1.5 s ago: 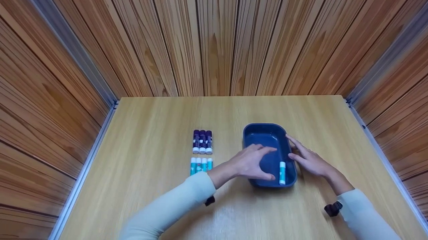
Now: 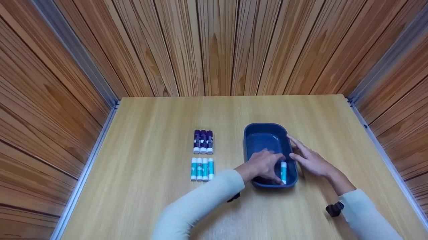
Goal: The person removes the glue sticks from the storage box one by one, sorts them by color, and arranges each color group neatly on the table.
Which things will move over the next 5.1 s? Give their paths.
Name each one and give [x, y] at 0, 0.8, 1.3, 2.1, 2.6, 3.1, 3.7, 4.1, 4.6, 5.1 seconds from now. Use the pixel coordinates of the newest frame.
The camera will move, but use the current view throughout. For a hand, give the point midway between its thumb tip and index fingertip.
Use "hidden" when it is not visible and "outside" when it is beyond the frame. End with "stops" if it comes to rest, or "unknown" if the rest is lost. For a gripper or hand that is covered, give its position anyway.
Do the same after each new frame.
teal and white glue stick: [284, 173] [284, 173] [284, 172] [285, 171] [285, 161] [272, 156] [255, 154] [239, 152] [220, 151] [197, 151]
left hand: [289, 171] [287, 172] [288, 172] [290, 170] [289, 160] [277, 156] [259, 154] [244, 152] [223, 151] [201, 152]

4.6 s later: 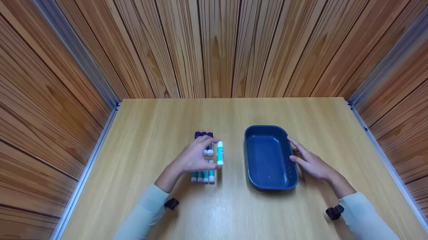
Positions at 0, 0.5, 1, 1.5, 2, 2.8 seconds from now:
teal and white glue stick: [220, 153] [197, 153] [189, 162] [187, 166] [189, 169] [189, 169]
left hand: [224, 153] [202, 154] [193, 163] [191, 166] stops

